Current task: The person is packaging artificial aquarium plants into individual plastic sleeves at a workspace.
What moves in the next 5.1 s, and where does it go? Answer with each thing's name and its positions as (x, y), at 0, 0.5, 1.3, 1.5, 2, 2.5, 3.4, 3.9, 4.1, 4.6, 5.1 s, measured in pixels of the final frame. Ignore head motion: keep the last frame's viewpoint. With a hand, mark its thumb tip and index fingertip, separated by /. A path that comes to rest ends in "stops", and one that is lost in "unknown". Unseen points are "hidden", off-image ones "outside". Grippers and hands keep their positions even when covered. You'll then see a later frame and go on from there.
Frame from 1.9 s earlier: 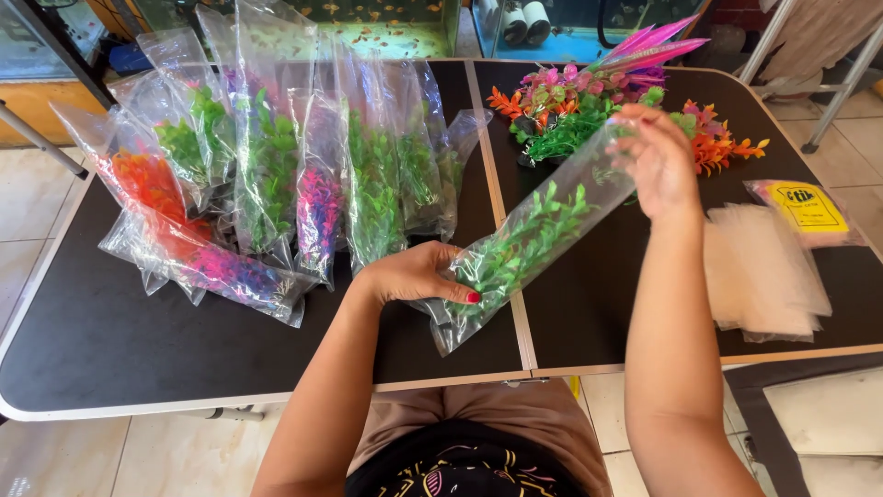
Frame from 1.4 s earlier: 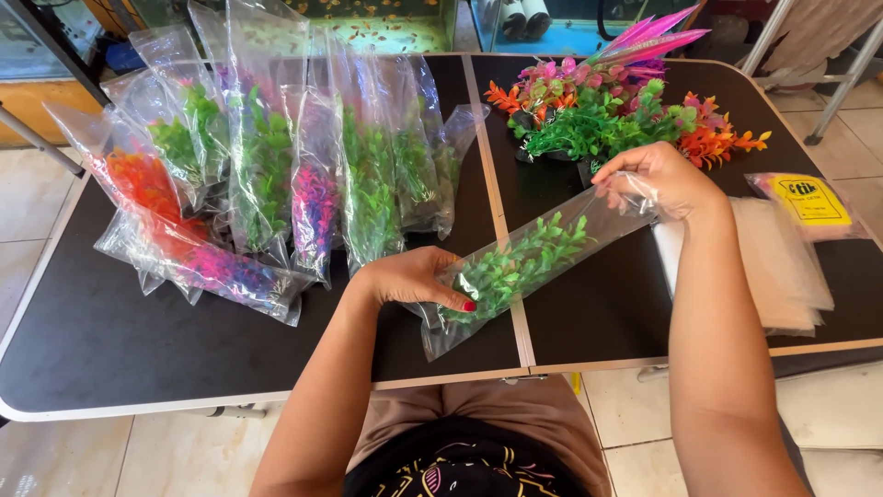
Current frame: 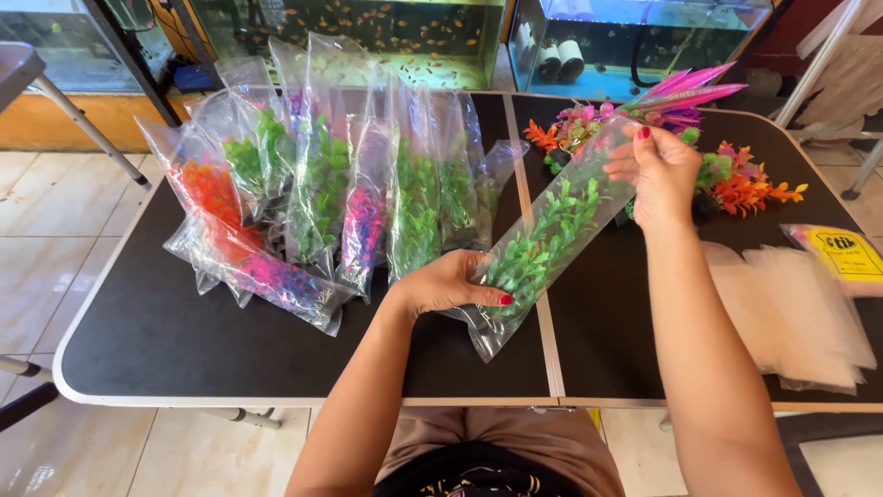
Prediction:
tall green plastic plant in clear sleeve: (549, 235) (412, 100) (350, 112) (353, 109) (359, 105) stops
clear plastic sleeve: hidden hidden hidden hidden hidden hidden (743, 299) (772, 287) (759, 269) (814, 170) (572, 291)
left hand: (517, 306)/(505, 292) (437, 177)/(391, 140) (378, 151)/(358, 122) (380, 153)/(359, 118) (396, 146)/(369, 107) (525, 290)/(530, 269) (533, 309)/(539, 295) (531, 311)/(538, 295) (530, 311)/(537, 294) (531, 306)/(539, 288) (568, 257)/(561, 205)
right hand: (648, 126)/(631, 125) (586, 207)/(588, 191) (524, 234)/(520, 218) (525, 236)/(518, 221) (521, 240)/(515, 226) (615, 250)/(609, 241) (708, 302)/(706, 306) (779, 279)/(773, 278) (785, 243)/(784, 247) (873, 141)/(865, 137) (545, 243)/(543, 244)

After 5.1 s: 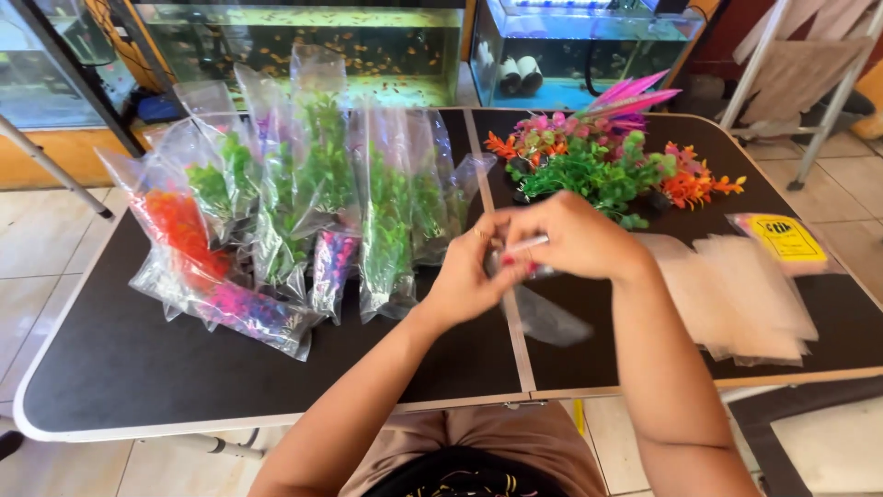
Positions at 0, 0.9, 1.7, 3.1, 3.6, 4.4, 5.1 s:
clear plastic sleeve: (538, 301) (464, 304) (479, 299) (471, 292) (482, 246) (467, 293) (469, 304)
small dark green plastic plant: (549, 177) (549, 177) (551, 175) (505, 190) (540, 168) (506, 184) (501, 186)
left hand: (533, 268)/(522, 220) (489, 239)/(481, 237) (485, 241)/(476, 252) (463, 222)/(458, 226) (493, 265)/(493, 271) (484, 243)/(478, 251) (489, 248)/(479, 230)
right hand: (510, 257)/(508, 258) (473, 222)/(478, 230) (521, 195)/(545, 198) (491, 235)/(481, 222) (516, 198)/(517, 193) (495, 226)/(492, 209) (488, 229)/(486, 213)

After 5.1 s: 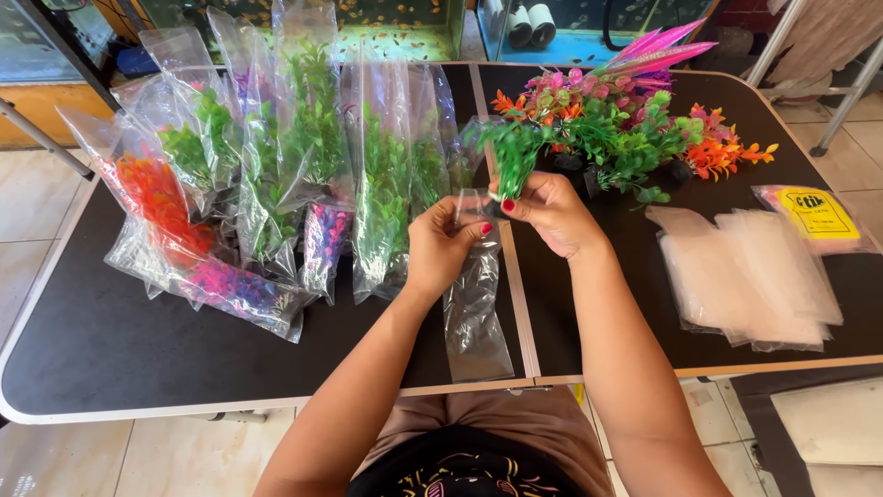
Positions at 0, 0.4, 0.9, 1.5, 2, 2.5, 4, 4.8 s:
clear plastic sleeve: (475, 287) (468, 288) (459, 286) (460, 285) (459, 283) (456, 289) (463, 306) (465, 308)
small dark green plastic plant: (513, 156) (519, 159) (566, 146) (553, 168) (541, 169) (527, 165) (480, 186) (483, 206)
left hand: (498, 226)/(486, 205) (489, 216)/(484, 219) (497, 226)/(472, 214) (492, 228)/(468, 214) (491, 220)/(467, 208) (486, 214)/(475, 204) (475, 202)/(467, 212) (477, 206)/(468, 216)
right hand: (497, 204)/(496, 186) (504, 205)/(500, 187) (527, 177)/(534, 154) (505, 194)/(523, 170) (494, 193)/(512, 171) (486, 197)/(496, 179) (486, 209)/(494, 214) (489, 200)/(489, 206)

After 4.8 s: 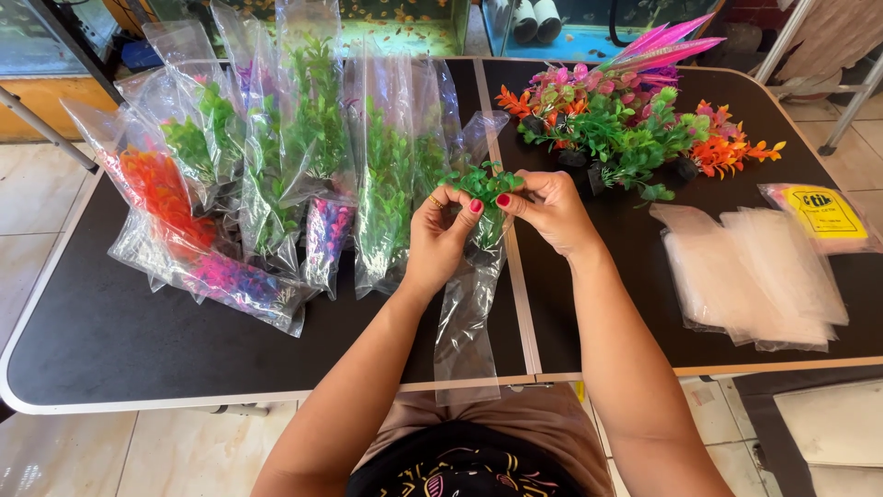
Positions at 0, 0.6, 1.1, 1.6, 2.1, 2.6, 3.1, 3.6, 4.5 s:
clear plastic sleeve: (468, 304) (459, 305) (454, 309) (519, 300) (495, 302) (461, 305) (492, 289) (513, 299) (484, 287)
small dark green plastic plant: (487, 202) (485, 206) (488, 226) (504, 212) (499, 216) (485, 214) (493, 207) (496, 223) (491, 202)
left hand: (480, 201)/(472, 211) (473, 197)/(466, 211) (488, 205)/(477, 217) (503, 225)/(494, 214) (503, 229)/(485, 223) (490, 210)/(483, 208) (494, 215)/(484, 207) (506, 241)/(491, 246) (487, 208)/(480, 207)
right hand: (493, 196)/(493, 202) (489, 205)/(492, 174) (491, 234)/(493, 225) (516, 195)/(516, 168) (513, 197)/(511, 175) (505, 196)/(500, 208) (504, 189)/(505, 166) (501, 186)/(510, 177) (519, 174)/(522, 172)

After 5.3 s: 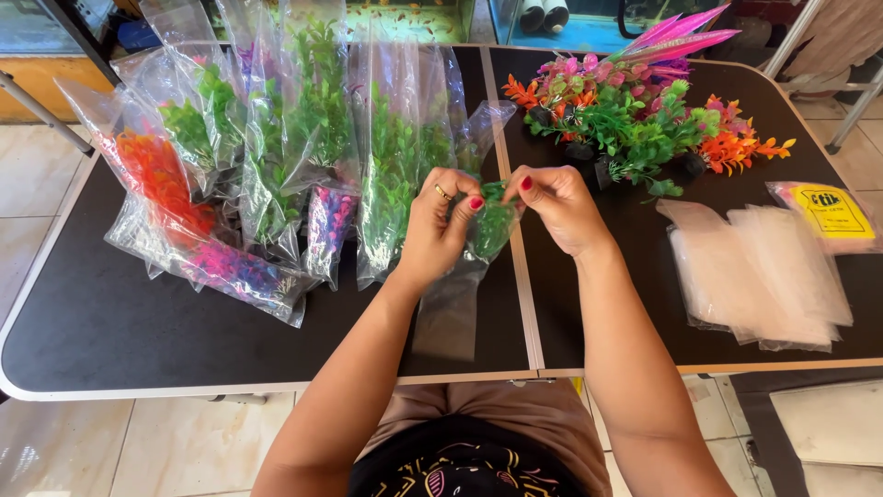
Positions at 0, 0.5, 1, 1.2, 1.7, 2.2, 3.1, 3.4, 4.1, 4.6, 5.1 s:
clear plastic sleeve: (458, 283) (458, 284) (462, 268) (460, 272) (498, 277) (491, 277) (482, 254) (507, 257) (514, 239) (517, 236) (519, 244)
small dark green plastic plant: (490, 224) (485, 231) (482, 224) (490, 228) (504, 233) (498, 239) (504, 205) (520, 214) (520, 228) (520, 227) (525, 244)
left hand: (479, 193)/(477, 204) (478, 194)/(477, 208) (484, 204)/(475, 208) (494, 214)/(486, 219) (496, 206)/(492, 208) (492, 206)/(486, 213) (517, 229)/(506, 203) (534, 260)/(519, 243) (522, 275)/(516, 263) (531, 266)/(530, 260) (525, 292)/(512, 283)
right hand: (515, 178)/(504, 198) (495, 218)/(496, 197) (501, 226)/(499, 216) (498, 240)/(509, 227) (513, 196)/(522, 201) (504, 191)/(515, 201) (506, 172)/(500, 169) (526, 160)/(527, 175) (538, 149)/(541, 164) (548, 142)/(548, 156) (549, 142)/(555, 160)

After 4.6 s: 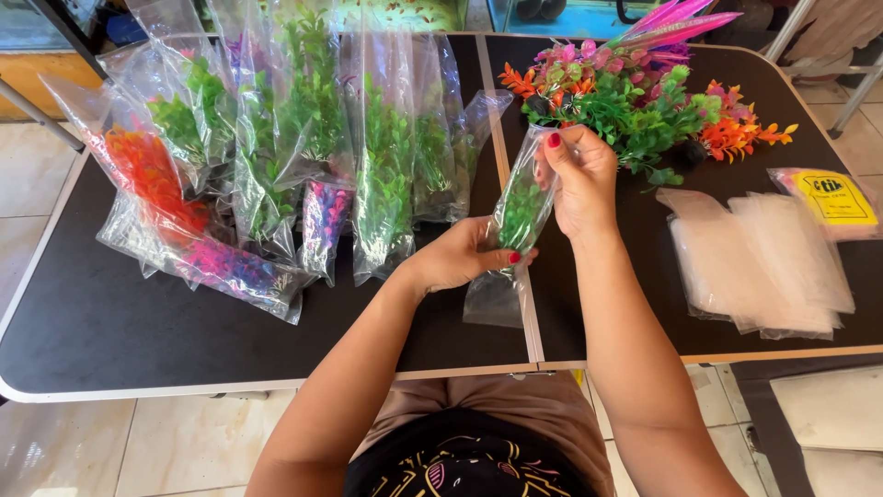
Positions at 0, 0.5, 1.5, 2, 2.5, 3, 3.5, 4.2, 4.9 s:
clear plastic sleeve: (517, 228) (520, 236) (525, 242) (521, 196) (534, 200) (547, 194) (538, 211) (542, 211) (538, 217)
small dark green plastic plant: (520, 218) (525, 236) (525, 249) (515, 218) (527, 224) (540, 221) (529, 249) (524, 250) (501, 245)
left hand: (532, 258)/(531, 252) (527, 285)/(513, 276) (526, 305)/(513, 290) (521, 269)/(510, 247) (526, 282)/(510, 264) (528, 277)/(520, 256) (535, 294)/(517, 278) (531, 285)/(512, 268) (503, 285)/(480, 266)
right hand: (548, 131)/(548, 145) (550, 130)/(556, 149) (585, 123)/(584, 146) (518, 163)/(504, 158) (533, 140)/(528, 148) (561, 131)/(553, 145) (551, 134)/(545, 148) (597, 118)/(596, 119) (585, 141)/(601, 142)

